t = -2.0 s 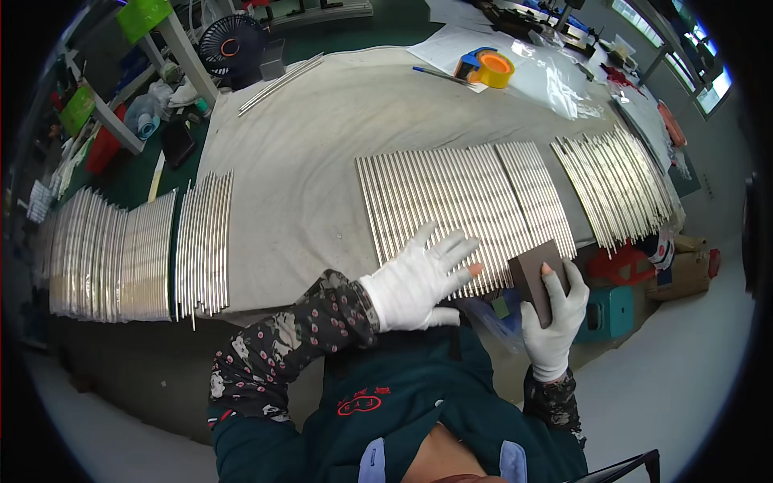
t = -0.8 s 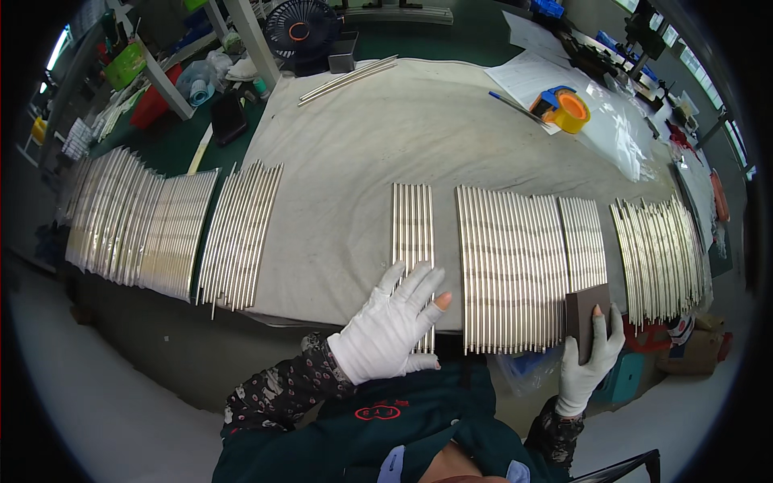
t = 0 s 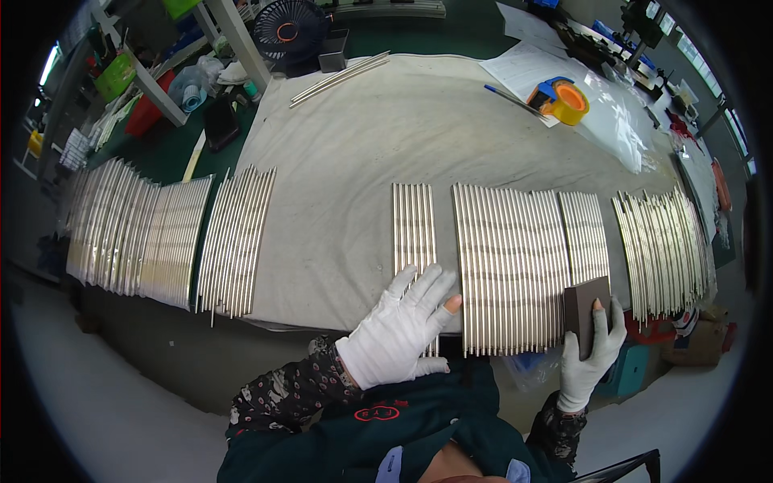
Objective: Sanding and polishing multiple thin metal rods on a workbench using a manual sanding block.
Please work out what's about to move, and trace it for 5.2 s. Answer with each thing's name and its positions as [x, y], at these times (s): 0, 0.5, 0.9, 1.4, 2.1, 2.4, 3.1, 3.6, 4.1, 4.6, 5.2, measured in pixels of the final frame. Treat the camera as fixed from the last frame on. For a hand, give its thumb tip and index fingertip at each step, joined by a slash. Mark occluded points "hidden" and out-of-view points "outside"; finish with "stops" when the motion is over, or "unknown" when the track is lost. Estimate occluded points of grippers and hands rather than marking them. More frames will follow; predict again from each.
brown sanding block: [587, 312] [589, 314] [599, 322] [601, 319] [610, 304] [608, 304] [601, 304] [596, 304] [592, 303] [584, 306] [521, 325]
bunch of thin metal rods: [477, 266] [479, 263] [472, 262] [458, 264] [458, 263] [458, 262] [453, 263] [453, 262] [453, 261] [459, 266] [459, 266]
left hand: [444, 370]/[458, 295] [464, 383]/[490, 313] [464, 385]/[494, 328] [445, 383]/[474, 329] unknown
right hand: [572, 340]/[599, 303] [574, 339]/[602, 303] [582, 347]/[612, 313] [583, 344]/[613, 310] [594, 326]/[622, 293] [592, 327]/[620, 293] [586, 327]/[614, 293] [582, 327]/[609, 293] [579, 327]/[605, 292] [569, 333]/[596, 296] [508, 353]/[530, 312]

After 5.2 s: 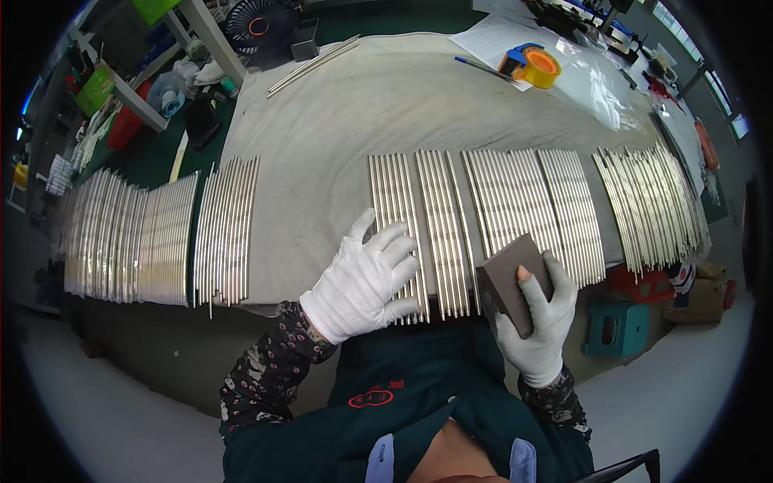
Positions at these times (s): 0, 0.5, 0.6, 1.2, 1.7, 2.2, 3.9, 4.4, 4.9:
brown sanding block: [515, 283] [481, 282] [477, 282] [473, 279] [472, 279] [491, 243] [447, 215] [508, 215] [517, 257]
thin metal rod: hidden hidden hidden [430, 232] [432, 226] [425, 222] [413, 177] [430, 227] [424, 237]
left hand: [418, 307]/[417, 258] [408, 166]/[407, 149] [411, 168]/[411, 151] [412, 165]/[412, 152] [417, 147]/[408, 129] [406, 145]/[404, 140] [413, 142]/[410, 135] [413, 147]/[411, 140] [417, 167]/[398, 153]
right hand: [506, 314]/[522, 268] [454, 322]/[484, 267] [453, 322]/[481, 268] [451, 319]/[480, 262] [449, 316]/[477, 265] [475, 277]/[504, 227] [438, 246]/[448, 201] [493, 238]/[512, 201] [501, 286]/[524, 241]

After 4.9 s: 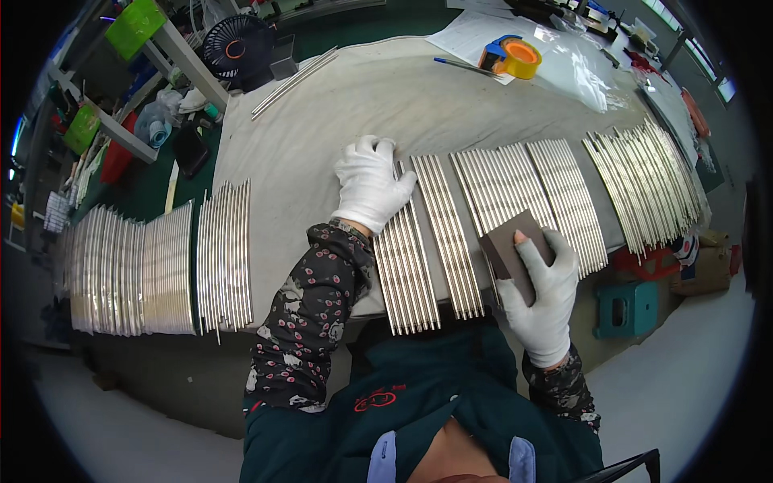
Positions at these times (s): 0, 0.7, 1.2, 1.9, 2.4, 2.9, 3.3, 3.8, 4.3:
brown sanding block: [516, 254] [482, 278] [482, 277] [495, 204] [480, 203] [459, 217] [493, 219] [501, 223] [500, 229]
left hand: [408, 174]/[388, 162] [409, 171]/[408, 156] [415, 158]/[410, 142] [414, 152]/[407, 143] [406, 155]/[401, 143] [410, 152]/[402, 146] stops
right hand: [503, 284]/[521, 237] [463, 323]/[482, 264] [462, 320]/[482, 264] [477, 230]/[493, 189] [468, 229]/[484, 187] [452, 247]/[461, 204] [480, 245]/[495, 203] [490, 245]/[504, 206] [490, 253]/[501, 214]

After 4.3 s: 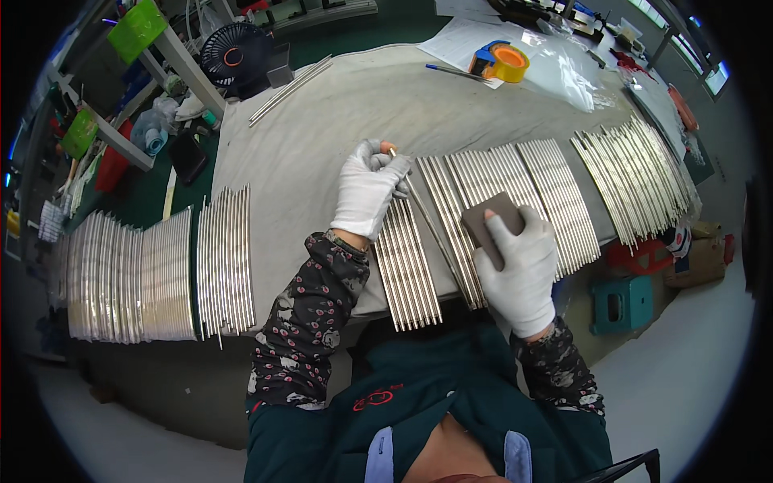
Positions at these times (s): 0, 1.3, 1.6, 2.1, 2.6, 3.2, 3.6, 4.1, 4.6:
brown sanding block: [493, 227] [463, 267] [501, 253] [515, 242] [532, 261] [550, 266] stops
thin metal rod: [434, 229] [432, 229] [434, 228] [432, 229] [434, 237] [426, 238] [415, 240] hidden hidden
left hand: [406, 155]/[395, 150] [401, 154]/[388, 146] [399, 152]/[391, 146] [397, 152]/[388, 146] [408, 166]/[396, 153] [445, 363]/[466, 309] [445, 342]/[453, 280] [463, 345]/[484, 294] [446, 350]/[466, 299]
right hand: [485, 251]/[494, 212] [460, 302]/[458, 261] [491, 285]/[501, 242] [504, 268]/[516, 229] [521, 293]/[538, 249] [535, 296]/[555, 250] stops

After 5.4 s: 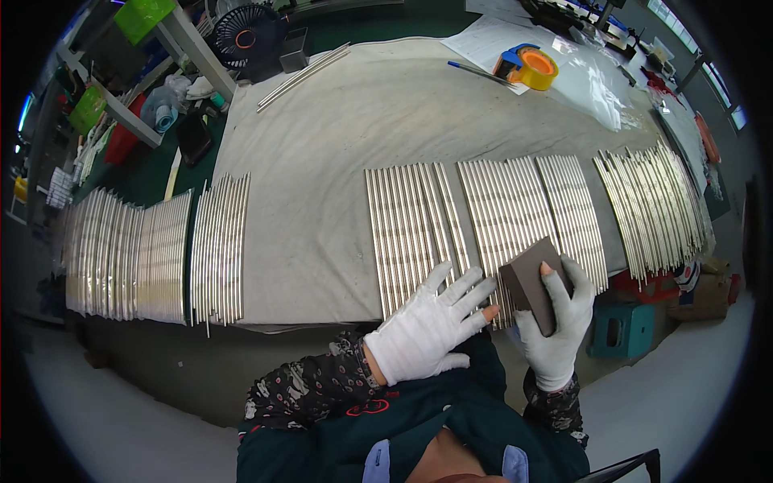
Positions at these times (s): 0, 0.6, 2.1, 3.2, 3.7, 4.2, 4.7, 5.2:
brown sanding block: [536, 283] [478, 295] [454, 293] [430, 245] [461, 229] [488, 214] [493, 224] [487, 230]
thin metal rod: hidden hidden [422, 239] [411, 202] [416, 210] [423, 233] stops
left hand: [466, 364]/[492, 309] [395, 175]/[393, 159] [403, 163]/[398, 148] [410, 158]/[408, 154] [412, 160]/[410, 154] [410, 158]/[410, 151] [407, 161]/[405, 154] [405, 160]/[403, 154]
right hand: [521, 312]/[546, 266] [449, 348]/[482, 278] [442, 331]/[457, 282] [415, 282]/[425, 233] [443, 263]/[463, 212] [468, 242]/[490, 194] [478, 252]/[495, 206] [476, 256]/[489, 211]

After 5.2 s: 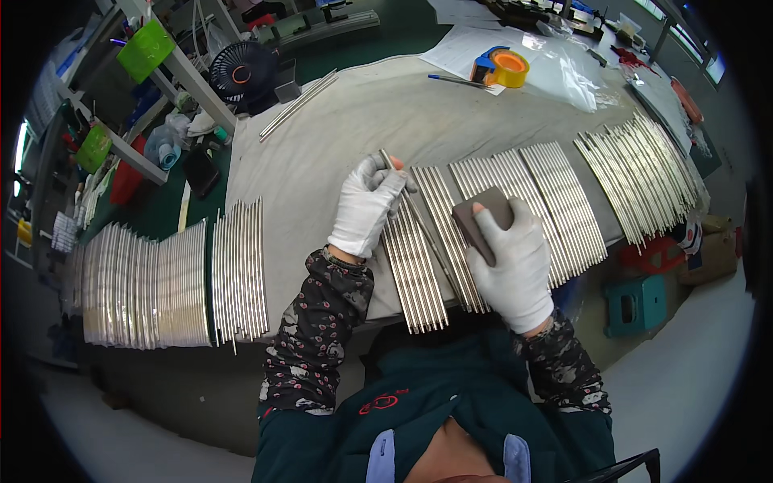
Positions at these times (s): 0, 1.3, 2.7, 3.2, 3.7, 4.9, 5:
brown sanding block: [483, 222] [485, 222] [501, 238] [506, 249] [444, 260] [507, 229] [506, 234]
right hand: [477, 247]/[482, 205] [480, 249]/[484, 207] [493, 263]/[500, 222] [496, 279]/[504, 235] [442, 295]/[437, 250] [501, 256]/[507, 215] [499, 263]/[506, 221]

